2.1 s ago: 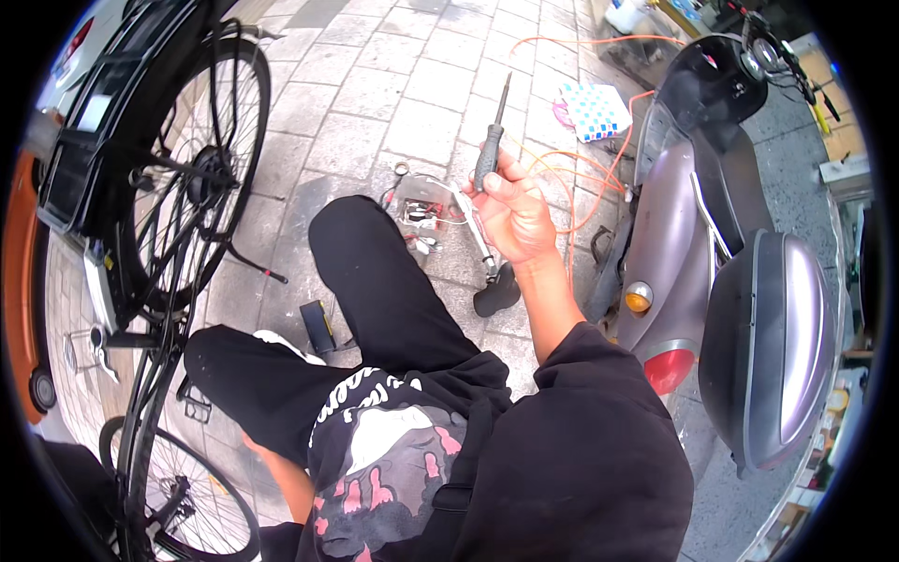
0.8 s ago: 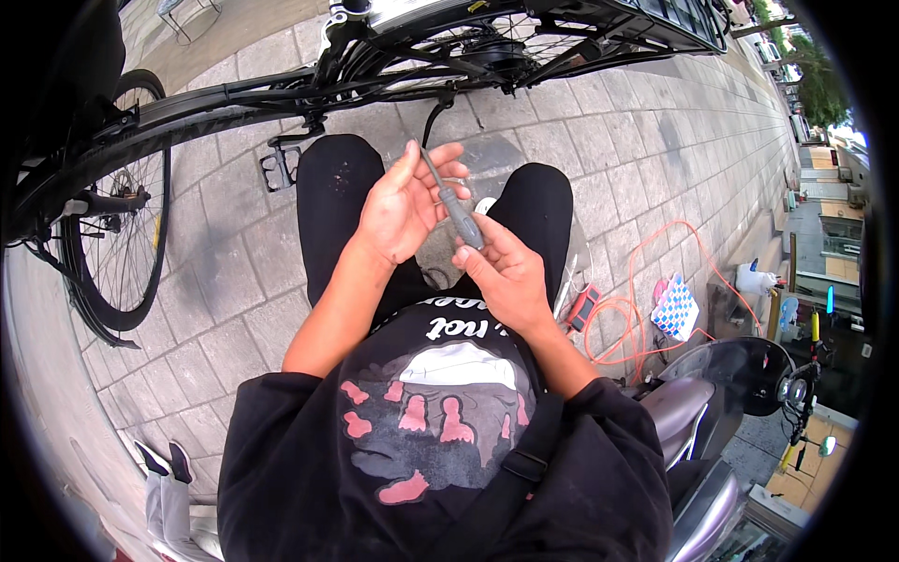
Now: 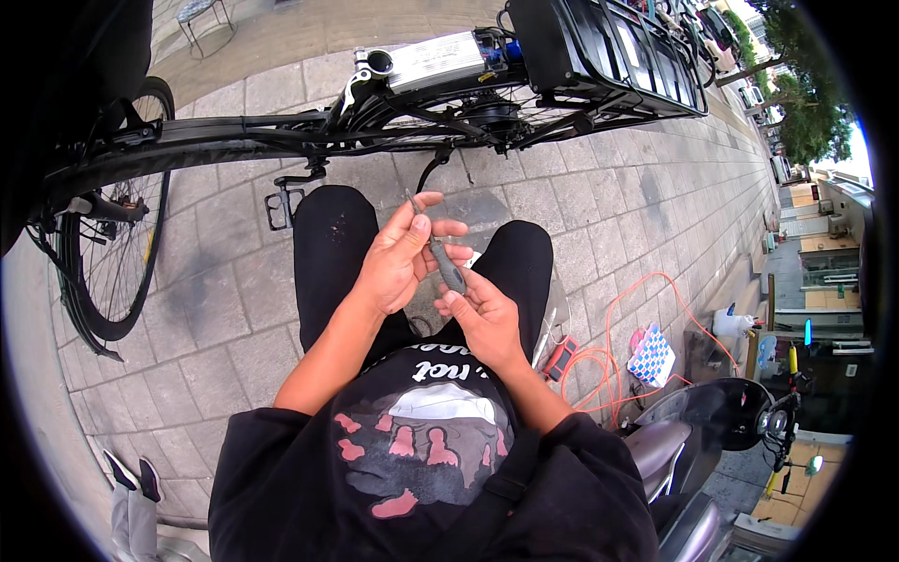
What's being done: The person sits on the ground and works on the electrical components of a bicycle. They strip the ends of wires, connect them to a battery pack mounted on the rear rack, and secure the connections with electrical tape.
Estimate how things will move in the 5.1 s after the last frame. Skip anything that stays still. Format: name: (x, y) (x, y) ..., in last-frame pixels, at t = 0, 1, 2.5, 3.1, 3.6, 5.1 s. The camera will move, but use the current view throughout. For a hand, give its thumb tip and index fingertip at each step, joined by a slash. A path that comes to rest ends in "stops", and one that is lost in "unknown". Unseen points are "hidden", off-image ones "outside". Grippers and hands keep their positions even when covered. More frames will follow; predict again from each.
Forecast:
gray-handled screwdriver: (437, 250) (474, 92) (478, 84) (483, 71) stops
left hand: (422, 214)/(440, 199) (433, 114)/(427, 93) (430, 108)/(425, 76) (435, 83)/(429, 56) (423, 56)/(431, 91) (428, 69)/(425, 76)
right hand: (448, 297)/(450, 267) (480, 80)/(454, 95) (482, 84)/(455, 72) (481, 69)/(458, 59) (474, 55)/(450, 67) (472, 56)/(462, 80)

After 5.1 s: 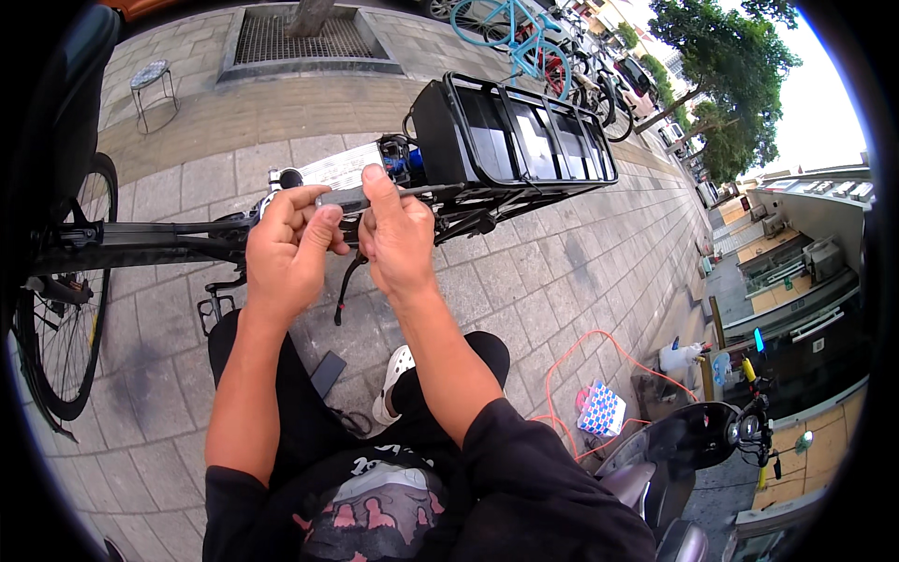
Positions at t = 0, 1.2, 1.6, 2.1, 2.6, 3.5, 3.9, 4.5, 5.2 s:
gray-handled screwdriver: (379, 195) (392, 208) (377, 226) (359, 247) (368, 225) (371, 208) (371, 206) (362, 199) (360, 206)
left hand: (331, 197)/(330, 200) (374, 189)/(355, 181) (448, 191)/(430, 182) (342, 143)/(356, 157) (337, 222)/(314, 230) (338, 213)/(326, 225) (321, 186)/(318, 237) (313, 192)/(314, 231) (325, 202)/(316, 244)
right hand: (373, 176)/(365, 200) (374, 191)/(361, 218) (362, 213)/(359, 217) (343, 235)/(344, 258) (364, 208)/(353, 223) (378, 199)/(357, 203) (365, 193)/(353, 215) (361, 183)/(353, 214) (359, 184)/(350, 215)

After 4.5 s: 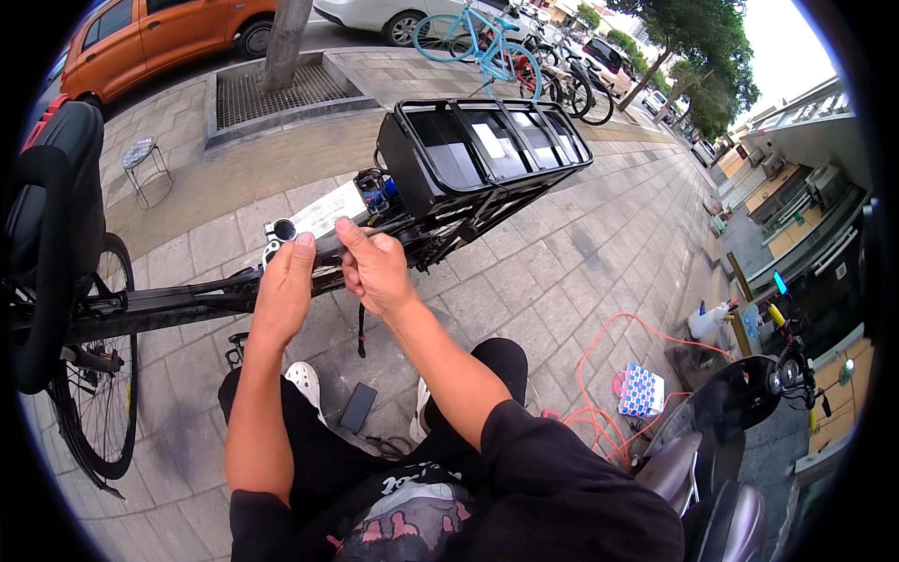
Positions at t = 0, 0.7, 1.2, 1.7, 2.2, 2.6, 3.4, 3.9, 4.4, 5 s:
gray-handled screwdriver: (350, 232) (349, 238) (350, 245) (391, 266) (426, 284) (449, 296) (500, 286) (497, 275) (398, 317) (322, 148)
left hand: (305, 234)/(314, 268) (317, 240)/(318, 279) (329, 233)/(318, 238) (407, 228)/(398, 215) (409, 225)/(402, 221) (326, 207)/(336, 212) (361, 353)/(366, 368) (359, 345)/(359, 366) (372, 314)/(387, 314) (307, 157)/(299, 149)
right hand: (345, 218)/(345, 247) (344, 219)/(343, 248) (345, 225)/(346, 254) (347, 258)/(350, 255) (351, 276)/(352, 266) (429, 307)/(453, 315) (494, 285)/(496, 304) (489, 280)/(492, 295) (387, 329)/(383, 328) (322, 135)/(320, 151)

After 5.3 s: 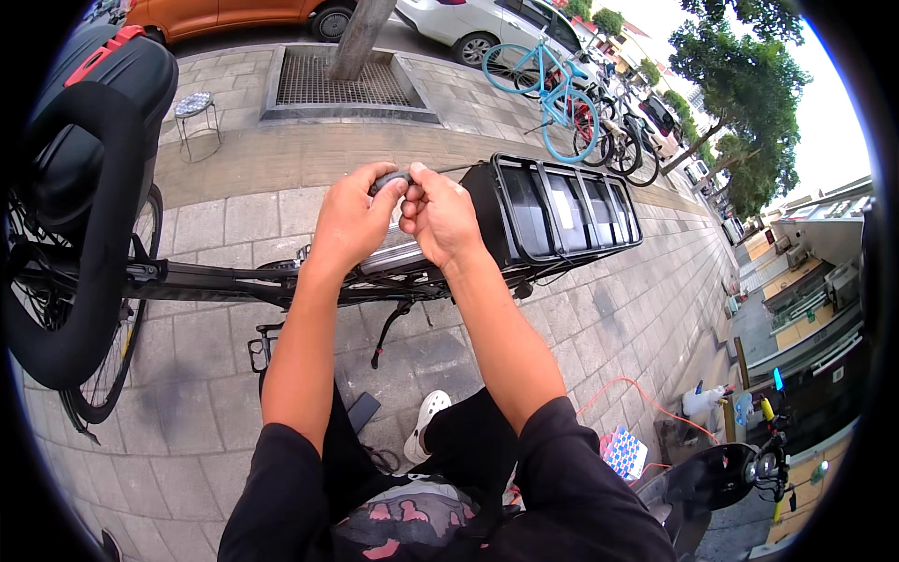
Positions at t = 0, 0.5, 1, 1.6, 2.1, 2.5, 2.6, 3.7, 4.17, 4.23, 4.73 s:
left hand: (400, 184)/(393, 174) (398, 184)/(392, 173) (398, 183)/(393, 171) (396, 185)/(391, 167) (385, 165)/(381, 149) (386, 145)/(377, 169) (385, 140)/(378, 172) (395, 156)/(390, 159) stops
right hand: (418, 165)/(415, 185) (417, 164)/(414, 183) (416, 164)/(413, 183) (416, 164)/(409, 179) (423, 150)/(413, 161) (424, 146)/(416, 171) (426, 147)/(413, 162) (454, 158)/(436, 155) stops

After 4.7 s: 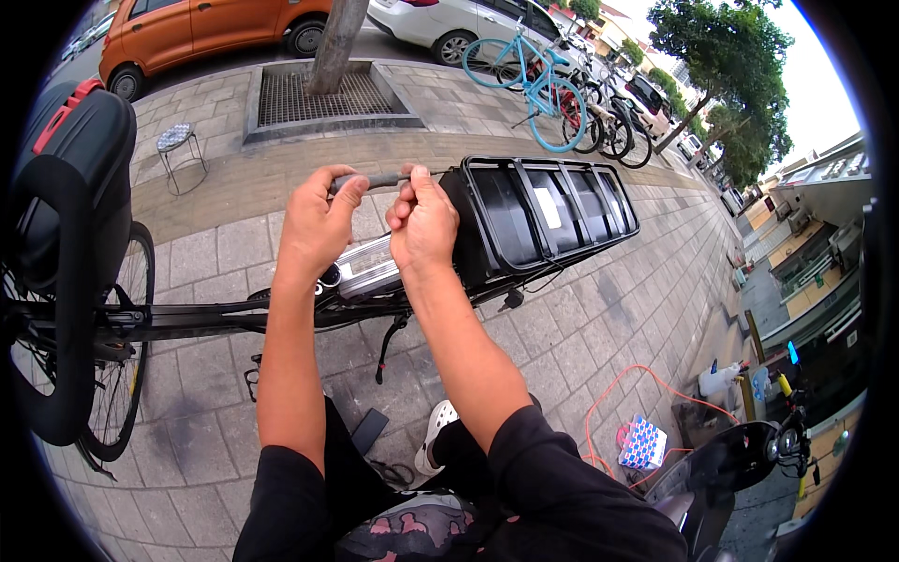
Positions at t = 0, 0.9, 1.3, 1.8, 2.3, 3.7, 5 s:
gray-handled screwdriver: (391, 178) (392, 179) (392, 178) (386, 179) (371, 170) (386, 179) (362, 217)
left hand: (365, 178)/(358, 178) (363, 174)/(358, 180) (361, 169)/(356, 188) (346, 167)/(347, 178) (325, 154)/(332, 177) (341, 154)/(333, 191) (436, 166)/(426, 174)
right hand: (423, 166)/(406, 169) (423, 165)/(406, 168) (423, 167)/(407, 170) (378, 164)/(375, 180) (368, 163)/(361, 182) (369, 167)/(358, 199) (337, 221)/(333, 241)

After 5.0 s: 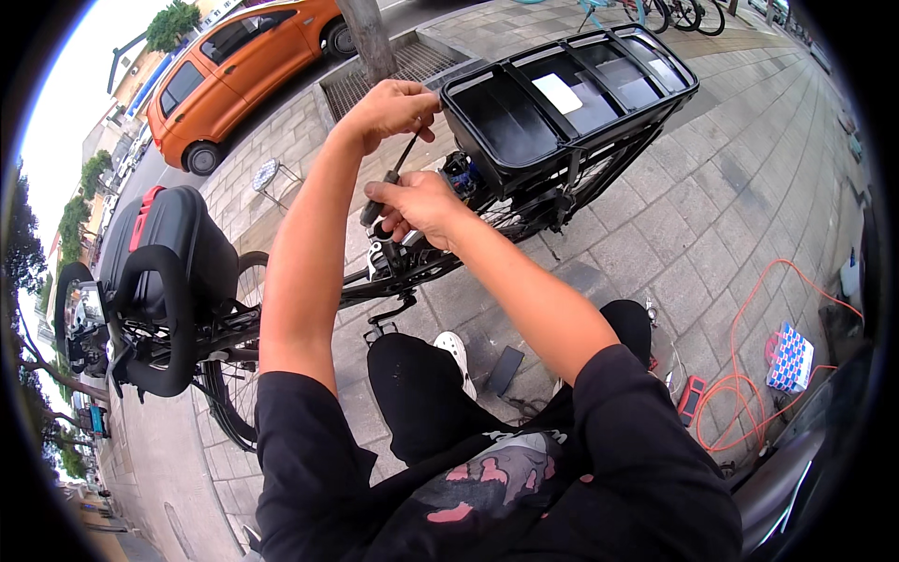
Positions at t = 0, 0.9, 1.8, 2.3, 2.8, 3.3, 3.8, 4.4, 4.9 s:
gray-handled screwdriver: (392, 177) (452, 233) (406, 162) (407, 161) (409, 160) (407, 161) stops
left hand: (439, 105)/(437, 116) (370, 142)/(383, 154) (378, 176)/(381, 170) (379, 177)/(381, 170) (386, 187)/(380, 172) (381, 178)/(378, 169) (377, 160)/(387, 166) (367, 162)/(384, 177) (367, 164)/(382, 175)
right hand: (368, 190)/(378, 206) (428, 254)/(453, 264) (401, 151)/(401, 166) (403, 150)/(402, 167) (408, 153)/(408, 163) (405, 149)/(408, 161) (399, 146)/(405, 161) (390, 142)/(403, 164) (392, 143)/(403, 161)

